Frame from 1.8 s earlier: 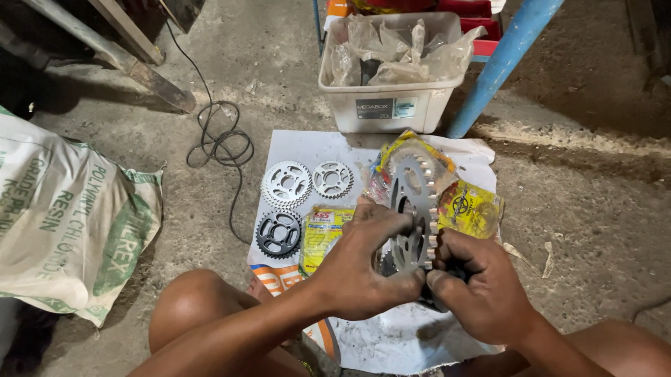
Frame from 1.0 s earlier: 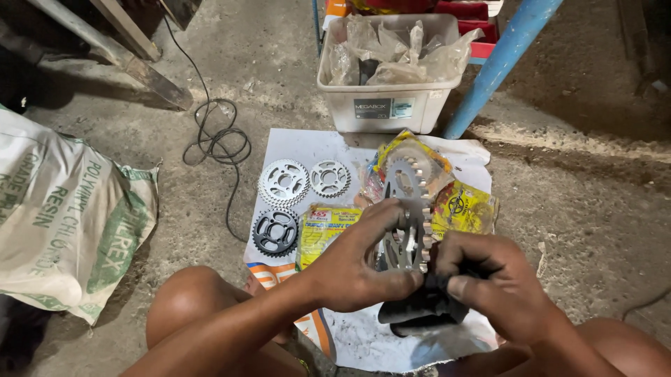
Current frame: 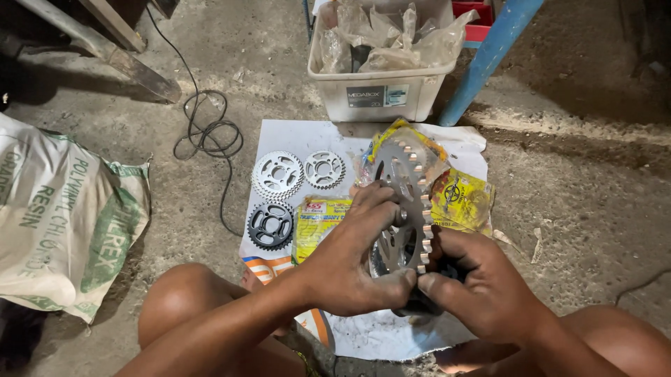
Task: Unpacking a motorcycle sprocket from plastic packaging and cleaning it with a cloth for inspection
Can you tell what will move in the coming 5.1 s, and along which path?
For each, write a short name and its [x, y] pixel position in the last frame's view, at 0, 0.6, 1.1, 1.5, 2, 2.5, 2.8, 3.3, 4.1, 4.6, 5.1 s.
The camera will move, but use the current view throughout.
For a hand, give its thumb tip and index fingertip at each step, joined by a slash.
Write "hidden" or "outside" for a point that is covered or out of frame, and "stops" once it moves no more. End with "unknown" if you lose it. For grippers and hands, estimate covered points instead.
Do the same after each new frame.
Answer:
black cloth: [431, 287] [424, 292] [436, 280] [429, 290] [433, 268] [411, 297] [435, 271] [433, 259] [410, 295] [442, 281] [435, 280]
left hand: [404, 284]/[408, 218] [412, 280]/[414, 238] [411, 276]/[410, 225] [412, 267]/[413, 238] [400, 262]/[397, 243] [409, 269]/[408, 239] [409, 266]/[415, 219] [414, 265]/[411, 225] [403, 264]/[399, 242] [414, 278]/[426, 223] [417, 271]/[411, 218]
right hand: [431, 285]/[428, 283] [441, 278]/[445, 278] [431, 271]/[443, 271] [430, 268]/[436, 261] [418, 273]/[419, 265] [426, 267]/[413, 264] [443, 256]/[444, 245] [429, 254]/[430, 245] [422, 266]/[421, 265] [456, 253]/[448, 242] [434, 261]/[435, 249]

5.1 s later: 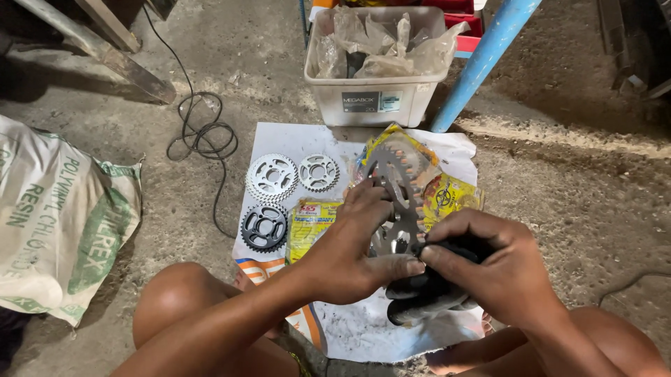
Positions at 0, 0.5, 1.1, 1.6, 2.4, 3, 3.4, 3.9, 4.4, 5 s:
large grey metal sprocket: [393, 214] [396, 214] [408, 224] [394, 224] [392, 219] [405, 219] [404, 227] [397, 224] [393, 218] [392, 214]
black cloth: [433, 281] [437, 273] [420, 301] [443, 256] [421, 267] [397, 296] [420, 281] [431, 245] [426, 271] [390, 288]
left hand: [416, 271]/[411, 219] [405, 259]/[408, 232] [417, 286]/[423, 241] [415, 272]/[410, 241] [404, 244]/[406, 234] [404, 270]/[405, 239] [401, 270]/[417, 250] [414, 272]/[416, 237] [407, 253]/[410, 236] [397, 257]/[409, 234]
right hand: [432, 262]/[433, 250] [429, 267]/[433, 254] [437, 284]/[417, 266] [441, 260]/[451, 246] [427, 255]/[426, 239] [426, 269]/[417, 274] [451, 257]/[440, 262] [431, 257]/[434, 249] [431, 257]/[433, 245] [418, 262]/[415, 264]

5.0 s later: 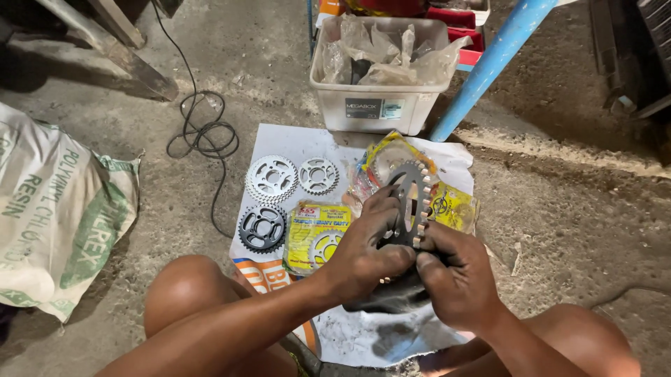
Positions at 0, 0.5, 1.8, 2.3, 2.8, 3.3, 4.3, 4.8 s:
large grey metal sprocket: [403, 217] [417, 227] [403, 221] [418, 222] [417, 221] [410, 204] [405, 230] [405, 227]
black cloth: [398, 290] [435, 274] [463, 276] [440, 278] [417, 279] [402, 275] [436, 271] [414, 297]
left hand: [407, 260]/[418, 238] [415, 276]/[439, 239] [420, 271]/[425, 229] [416, 280]/[433, 244] [407, 276]/[429, 239] [415, 242]/[422, 217] [427, 275]/[418, 252] [415, 270]/[418, 250]
right hand: [427, 265]/[424, 268] [434, 273]/[437, 275] [437, 273]/[443, 257] [437, 279]/[441, 276] [435, 275]/[419, 263] [427, 238]/[417, 237] [429, 258]/[434, 254] [423, 280]/[426, 270]

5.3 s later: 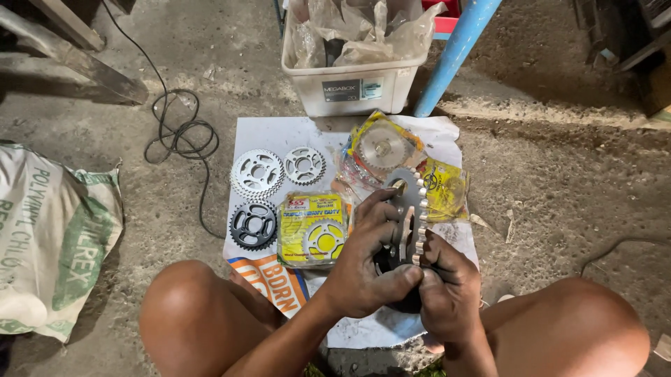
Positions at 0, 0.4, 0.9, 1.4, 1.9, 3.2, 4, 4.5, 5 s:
large grey metal sprocket: [402, 222] [411, 228] [402, 227] [397, 230] [399, 226] [377, 217] [388, 218] [388, 216] [391, 222]
black cloth: [409, 291] [417, 288] [434, 277] [406, 293] [399, 294] [400, 296] [424, 259] [406, 289] [408, 281]
left hand: [420, 276]/[418, 252] [424, 282]/[422, 253] [429, 278]/[417, 249] [402, 265]/[404, 257] [406, 263]/[413, 244] [400, 271]/[402, 211] [411, 268]/[403, 237] [394, 264]/[400, 233] [401, 271]/[401, 246]
right hand: [429, 279]/[416, 273] [439, 268]/[436, 274] [430, 262]/[439, 255] [414, 266]/[418, 259] [416, 262]/[413, 261] [419, 257]/[412, 256] [418, 252]/[421, 244] [414, 267]/[417, 252] [426, 258]/[418, 262]

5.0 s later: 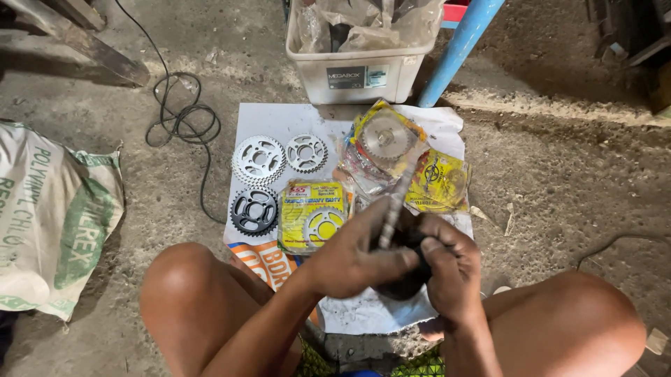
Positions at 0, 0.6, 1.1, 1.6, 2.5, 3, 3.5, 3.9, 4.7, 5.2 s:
black cloth: [408, 270] [421, 269] [425, 263] [413, 274] [414, 279] [421, 276] [426, 267] [417, 266] [418, 293] [427, 282]
left hand: [403, 258]/[404, 234] [406, 265]/[404, 213] [405, 246]/[401, 202] [415, 252]/[401, 226] [425, 258]/[420, 237] [422, 264]/[420, 234] [421, 263]/[409, 235] [408, 242]/[406, 232] [421, 281]/[414, 242] [427, 281]/[405, 247]
right hand: [427, 248]/[419, 252] [434, 251]/[436, 241] [451, 241]/[459, 239] [425, 240]/[427, 237] [432, 257]/[430, 271] [445, 257]/[438, 267] [439, 239]/[448, 241] [428, 245]/[430, 245] [436, 276]/[437, 282] [446, 262]/[454, 256]

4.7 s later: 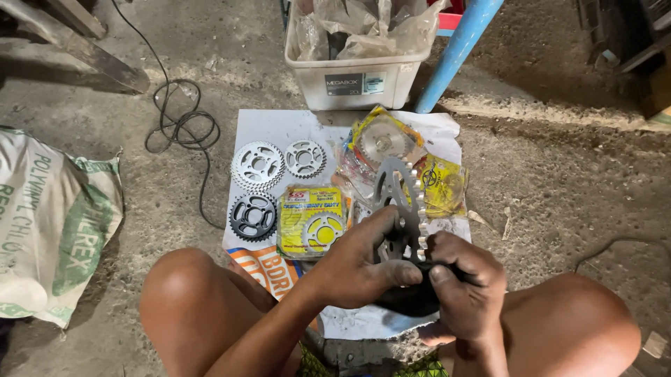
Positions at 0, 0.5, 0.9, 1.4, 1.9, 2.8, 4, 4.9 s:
black cloth: [416, 291] [425, 279] [429, 272] [403, 295] [408, 300] [431, 257] [410, 298] [440, 262]
left hand: [419, 278]/[411, 240] [425, 278]/[403, 245] [418, 265]/[403, 246] [403, 267]/[401, 243] [412, 283]/[399, 252] [426, 283]/[413, 251] [419, 274]/[418, 248] [414, 274]/[417, 237]
right hand: [434, 273]/[435, 279] [444, 259]/[452, 253] [439, 271]/[431, 249] [424, 275]/[414, 266] [421, 282]/[416, 285] [431, 250]/[437, 254] [439, 273]/[427, 270] [455, 252]/[464, 241]

